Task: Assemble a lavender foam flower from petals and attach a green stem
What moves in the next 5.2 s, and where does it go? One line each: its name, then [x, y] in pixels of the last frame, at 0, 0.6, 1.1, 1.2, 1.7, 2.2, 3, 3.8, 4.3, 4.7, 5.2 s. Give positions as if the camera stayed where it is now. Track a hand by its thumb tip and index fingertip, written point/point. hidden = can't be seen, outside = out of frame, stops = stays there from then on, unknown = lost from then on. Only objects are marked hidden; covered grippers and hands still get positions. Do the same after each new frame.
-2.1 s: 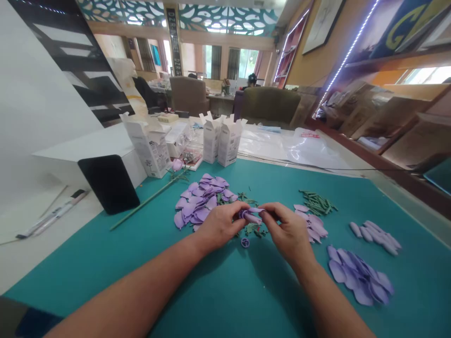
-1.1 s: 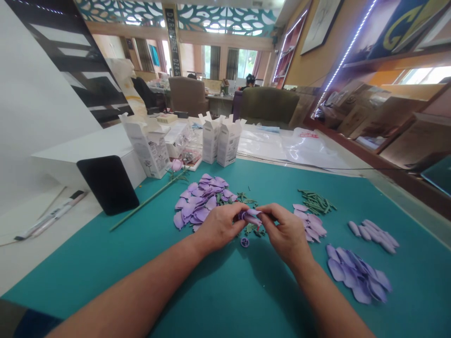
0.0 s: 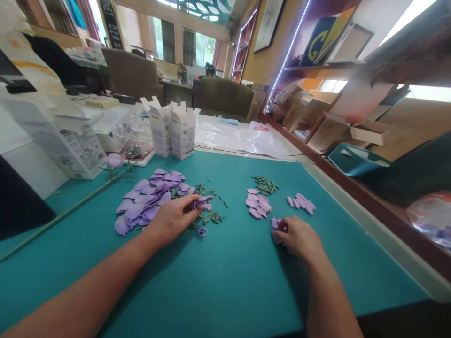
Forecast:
lavender foam flower bud: [202, 203] [202, 200] [198, 194] [199, 193] [200, 197] [201, 197] [201, 197] [200, 201] stops
small purple foam petal: [275, 224] [267, 223] [213, 203] [212, 205] [210, 205] [209, 206] [210, 202] [206, 200] [205, 199] hidden hidden
right hand: [277, 232]/[279, 233] [267, 214]/[268, 221] [212, 198]/[217, 202] [211, 200]/[215, 204] [212, 200]/[216, 202] [212, 202]/[215, 204] [213, 197]/[212, 198] [207, 206]/[204, 199] stops

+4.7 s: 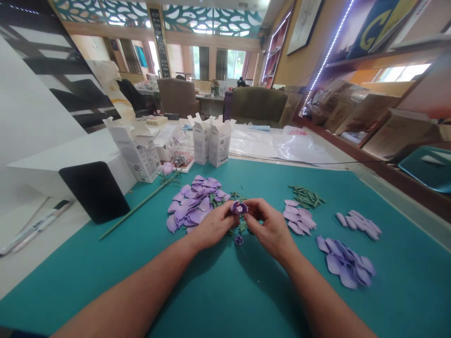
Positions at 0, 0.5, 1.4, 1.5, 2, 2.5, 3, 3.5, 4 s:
lavender foam flower bud: [240, 208] [239, 208] [235, 200] stops
small purple foam petal: hidden hidden [321, 240] [321, 240] [321, 240] [319, 240] [318, 236] [318, 224] [262, 206]
left hand: [239, 218]/[242, 216] [240, 218]/[244, 215] [244, 212]/[239, 204] [244, 212]/[239, 204] [243, 213]/[240, 206] stops
right hand: [246, 215]/[240, 208] [245, 215]/[240, 208] [327, 244]/[314, 234] [325, 243]/[315, 237] [324, 240]/[314, 235] [323, 240]/[313, 234] [322, 242]/[312, 237] [316, 214]/[310, 210] [258, 208]/[260, 207]

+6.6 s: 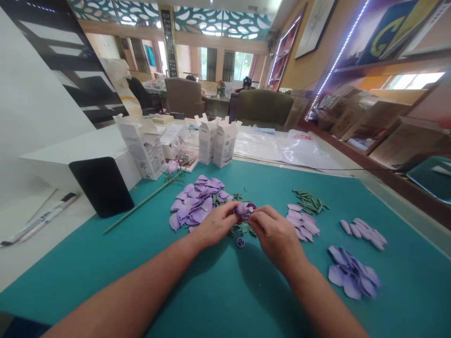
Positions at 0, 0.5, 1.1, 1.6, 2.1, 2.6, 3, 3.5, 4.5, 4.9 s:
right hand: [250, 218]/[247, 222] [250, 217]/[247, 215] [250, 218]/[246, 216] [248, 222]/[244, 222] [248, 221]/[244, 221] [248, 220]/[245, 221] [250, 220]/[247, 223] [249, 221]/[247, 218] [255, 218]/[253, 217] [258, 213]/[250, 207]

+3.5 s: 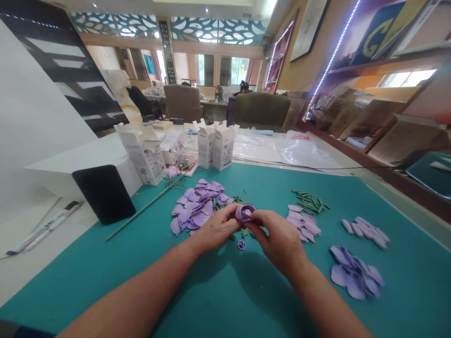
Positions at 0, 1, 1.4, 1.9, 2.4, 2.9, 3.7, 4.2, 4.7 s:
lavender foam flower bud: [245, 213] [243, 213] [245, 215] [246, 216] [225, 189] [220, 185] [223, 193] [227, 199] [230, 196]
large lavender foam petal: hidden hidden hidden hidden [218, 231] [212, 232] [252, 209] [246, 208] [244, 212]
left hand: [243, 222]/[252, 214] [247, 218]/[250, 212] [248, 219]/[250, 213] [250, 221]/[251, 214] [229, 201]/[231, 197] [224, 199]/[226, 193] [232, 206]/[229, 197] [236, 209]/[236, 198] [236, 209]/[237, 202]
right hand: [248, 223]/[246, 220] [254, 220]/[253, 219] [257, 215]/[249, 210] [256, 215]/[249, 212] [256, 214]/[249, 214] [216, 239]/[211, 236] [249, 210]/[252, 209] [252, 212]/[249, 212] [251, 215]/[248, 215]

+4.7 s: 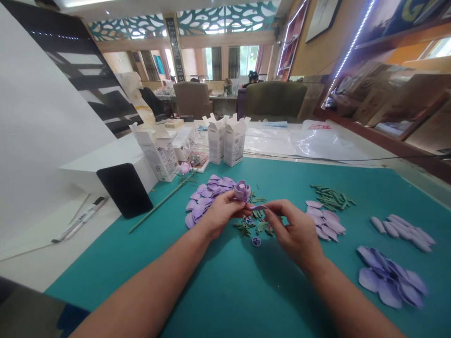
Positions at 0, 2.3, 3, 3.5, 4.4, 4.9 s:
lavender foam flower bud: [242, 192] [246, 190] [197, 167] [203, 173] [212, 184] [226, 184]
large lavender foam petal: [259, 207] [250, 206] hidden hidden hidden [239, 198]
large lavender foam petal: hidden hidden [212, 232] [212, 232] [212, 232] [224, 231]
left hand: [249, 204]/[250, 197] [248, 197]/[251, 194] [201, 177]/[204, 172] unknown
right hand: [266, 211]/[262, 211] [258, 218]/[255, 215] [249, 221]/[243, 216] [241, 235]/[232, 227] [221, 257]/[223, 249] [231, 247]/[229, 252]

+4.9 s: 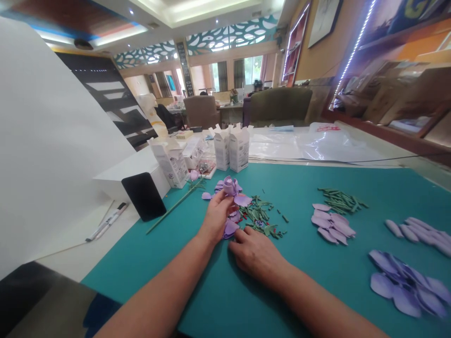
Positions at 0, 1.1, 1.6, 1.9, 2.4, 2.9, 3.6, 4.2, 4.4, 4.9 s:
lavender foam flower bud: [230, 188] [244, 199] [246, 201] [247, 202] [248, 204] [249, 205] [250, 204] [254, 201] [254, 201] [234, 186]
large lavender foam petal: [242, 200] [247, 219] [248, 222] [248, 223] [249, 224] [249, 225] [250, 224] [247, 216] [245, 215] [222, 196]
large lavender foam petal: [230, 232] [258, 210] [253, 210] [253, 211] [253, 213] [252, 214] [252, 213] [251, 209] [250, 210] hidden
left hand: [236, 197]/[237, 190] [245, 210]/[251, 204] [248, 212]/[254, 208] [248, 212]/[254, 209] [249, 211]/[254, 211] [251, 212]/[256, 212] [250, 213]/[257, 211] [255, 216]/[256, 202] [253, 214]/[254, 201] [235, 197]/[237, 191]
right hand: [237, 247]/[235, 253] [268, 210]/[264, 211] [265, 214]/[260, 214] [264, 215]/[258, 215] [264, 216]/[258, 216] [263, 217]/[258, 217] [262, 217]/[257, 217] [261, 217]/[256, 213] [260, 216]/[254, 212] [258, 218]/[251, 216]

